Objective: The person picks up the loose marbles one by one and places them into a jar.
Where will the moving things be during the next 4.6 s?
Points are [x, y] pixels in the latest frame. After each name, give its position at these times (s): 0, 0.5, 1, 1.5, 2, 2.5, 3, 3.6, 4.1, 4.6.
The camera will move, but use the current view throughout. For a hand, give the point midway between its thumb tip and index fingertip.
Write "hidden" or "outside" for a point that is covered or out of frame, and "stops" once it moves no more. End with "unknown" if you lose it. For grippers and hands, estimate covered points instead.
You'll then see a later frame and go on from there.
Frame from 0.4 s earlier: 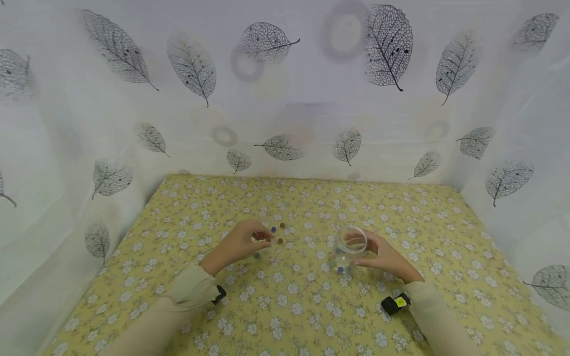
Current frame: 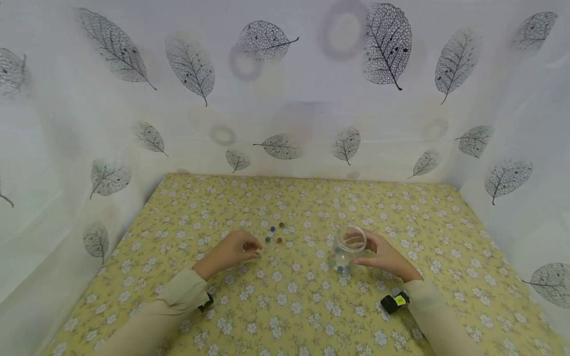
teal glass marble: [256, 254] [256, 253] [257, 253] [256, 255] [261, 241] [286, 230] [311, 227] [339, 231] [343, 233] hidden
left hand: [260, 254] [258, 256] [258, 258] [258, 258] [262, 245] [286, 236] [314, 230] [341, 234] [346, 237] [345, 236]

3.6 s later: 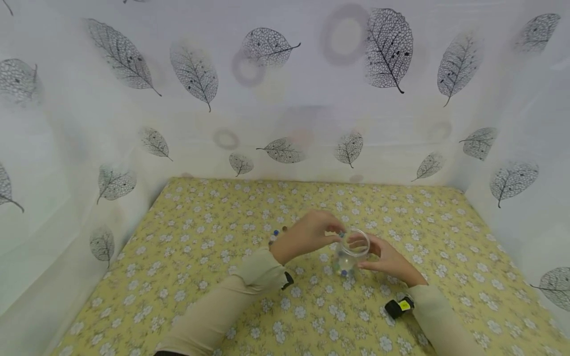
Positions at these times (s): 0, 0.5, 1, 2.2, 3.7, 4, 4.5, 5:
blue-green glass marble: [271, 242] [271, 242] [271, 242] hidden [270, 243] [270, 242] [271, 232] [290, 228]
left hand: [344, 237] [349, 241] [348, 240] [281, 238] [274, 247] [273, 244] [273, 236] [292, 231]

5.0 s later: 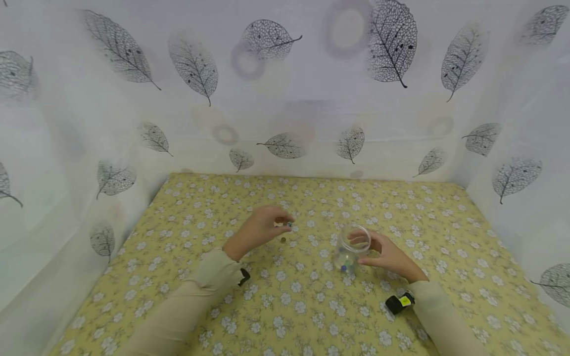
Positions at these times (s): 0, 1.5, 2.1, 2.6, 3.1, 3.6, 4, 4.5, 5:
blue-green glass marble: [290, 224] [346, 231] [346, 235] hidden hidden hidden hidden hidden hidden
left hand: [293, 227] [350, 236] [350, 240] [349, 239] [334, 234] [297, 229] [288, 235] [283, 239] [285, 244]

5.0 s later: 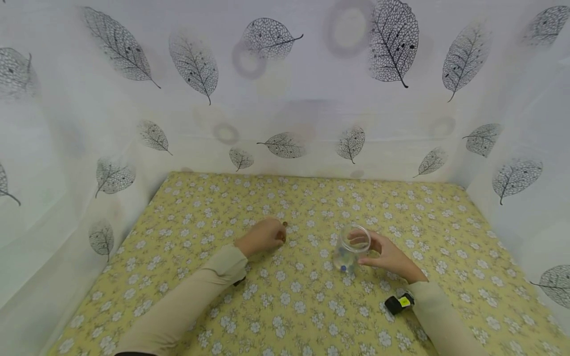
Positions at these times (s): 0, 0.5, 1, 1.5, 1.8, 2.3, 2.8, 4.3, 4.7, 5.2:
amber brown marble: [282, 239] [283, 240] [292, 234] [317, 227] [333, 228] [344, 231] [345, 232] hidden hidden hidden
left hand: [284, 243] [285, 242] [295, 236] [318, 231] [334, 230] [346, 233] [345, 234] [295, 220] [281, 221] [281, 228]

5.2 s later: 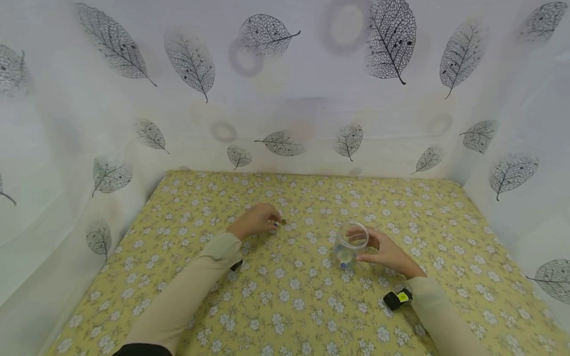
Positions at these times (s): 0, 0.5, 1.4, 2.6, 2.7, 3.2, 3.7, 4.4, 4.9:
dark blue marble: [274, 225] [275, 225] [270, 227] [308, 226] [314, 227] [336, 228] [341, 229] hidden hidden
left hand: [279, 226] [278, 228] [273, 227] [312, 230] [317, 231] [340, 231] [343, 232] [337, 231] [312, 221]

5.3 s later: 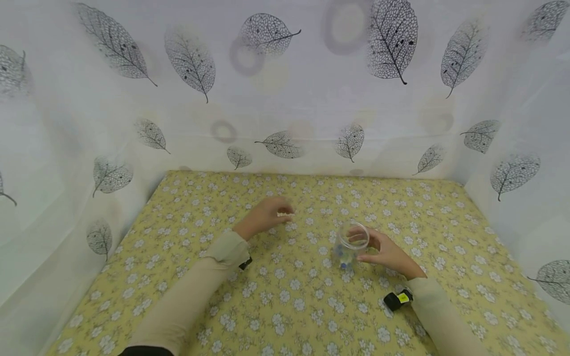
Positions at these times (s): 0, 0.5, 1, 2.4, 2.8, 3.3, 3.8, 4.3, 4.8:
amber brown marble: [284, 222] [284, 222] [283, 222] [319, 218] [336, 221] [345, 228] [348, 231] hidden hidden
left hand: [292, 218] [286, 222] [286, 225] [320, 221] [337, 224] [348, 231] stops

